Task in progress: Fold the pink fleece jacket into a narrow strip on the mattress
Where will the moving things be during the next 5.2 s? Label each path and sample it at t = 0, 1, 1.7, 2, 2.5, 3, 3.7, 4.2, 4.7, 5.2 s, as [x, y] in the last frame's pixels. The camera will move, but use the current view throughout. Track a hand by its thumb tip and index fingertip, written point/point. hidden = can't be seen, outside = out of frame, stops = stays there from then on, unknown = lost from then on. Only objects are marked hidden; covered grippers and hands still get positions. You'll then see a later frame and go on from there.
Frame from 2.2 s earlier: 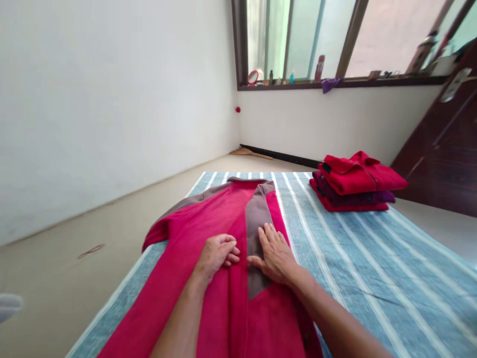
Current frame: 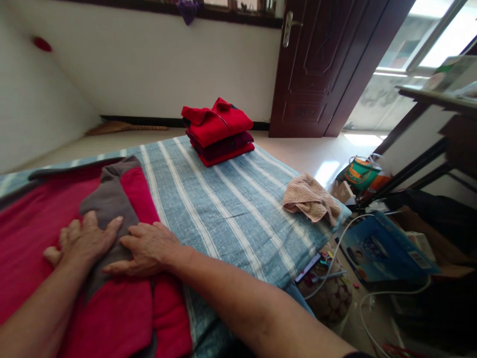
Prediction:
pink fleece jacket with grey panels: [78, 249] [78, 249] [78, 249] [78, 249] [12, 299] [27, 299] [21, 296] [30, 288] [35, 295] [35, 295]
right hand: [93, 275]/[122, 248] [102, 271]/[123, 249] [106, 271]/[124, 251] [104, 273]/[125, 253] [105, 280]/[119, 259] [104, 284]/[113, 261] [105, 286]/[107, 261] [108, 287]/[108, 262] [106, 293]/[110, 262] [103, 295]/[109, 263]

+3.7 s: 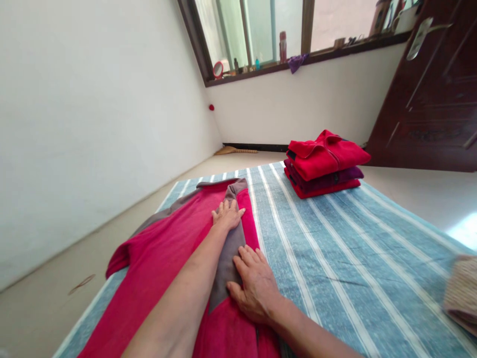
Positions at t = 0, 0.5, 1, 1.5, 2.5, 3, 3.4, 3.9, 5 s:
pink fleece jacket with grey panels: [190, 264] [190, 253] [187, 263] stops
left hand: [243, 208]/[234, 201] [245, 200]/[235, 192] [245, 198]/[236, 192] [246, 199]/[236, 191] [235, 197]/[230, 195] [225, 239]/[229, 236] [228, 242]/[233, 239] [230, 241]/[234, 240] [226, 232]/[229, 235]

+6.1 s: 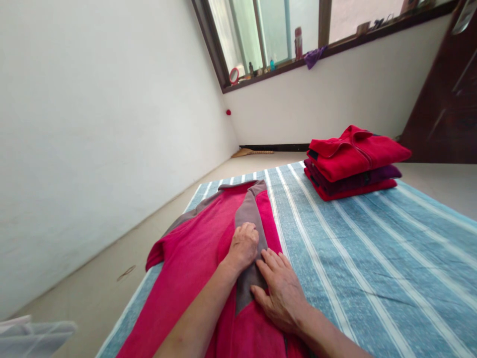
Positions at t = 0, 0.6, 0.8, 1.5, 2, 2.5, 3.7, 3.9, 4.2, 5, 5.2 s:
pink fleece jacket with grey panels: [216, 262] [216, 262] [216, 262] [216, 262] [216, 262] [216, 262] [216, 262] [206, 323] [206, 322] stops
left hand: [255, 239]/[259, 237] [248, 232]/[251, 235] [243, 229]/[246, 233] [146, 280]/[144, 290] [147, 279]/[146, 291] [229, 257]/[229, 243] [231, 320]/[224, 326] [236, 325]/[223, 335] [236, 326]/[227, 328] [234, 330]/[233, 335] outside/[238, 347]

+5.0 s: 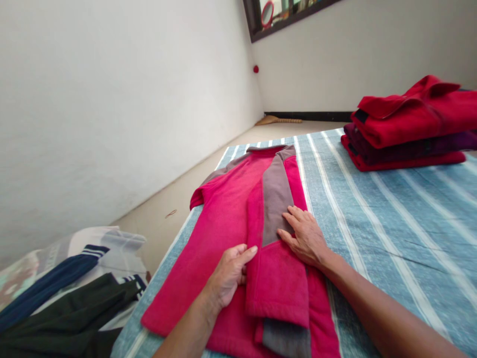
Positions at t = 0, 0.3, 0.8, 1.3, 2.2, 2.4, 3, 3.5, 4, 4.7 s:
left hand: [261, 251]/[258, 254] [268, 274]/[262, 262] [268, 284]/[260, 263] [268, 281]/[256, 258] [261, 277]/[251, 253] [260, 278]/[252, 253] [304, 296]/[305, 303] [302, 294]/[303, 300] [298, 288]/[302, 299] [298, 288]/[303, 302]
right hand: [280, 230]/[282, 216] [280, 230]/[282, 216] [280, 230]/[281, 217] [280, 230]/[282, 216] [276, 233]/[277, 231] stops

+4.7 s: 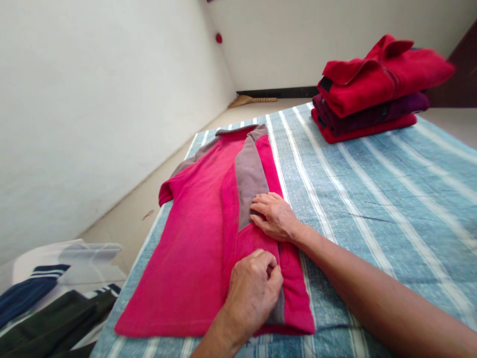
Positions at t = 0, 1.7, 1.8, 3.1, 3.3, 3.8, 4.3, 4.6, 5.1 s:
left hand: [271, 266]/[276, 278] [139, 260]/[140, 262] [145, 259]/[147, 260] [227, 245]/[232, 233] [229, 231]/[236, 232] [231, 228]/[238, 231] [233, 227]/[238, 234] [233, 228]/[240, 234] [230, 225]/[235, 232]

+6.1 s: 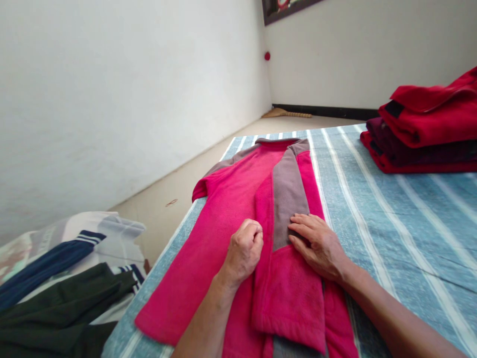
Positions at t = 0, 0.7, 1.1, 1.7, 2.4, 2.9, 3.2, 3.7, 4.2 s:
left hand: [257, 231]/[263, 238] [170, 234]/[173, 239] [187, 233]/[188, 236] [280, 268]/[278, 241] [261, 257]/[255, 246] [270, 251]/[259, 246] [268, 251]/[259, 251] [267, 251]/[259, 253] [266, 232]/[258, 234]

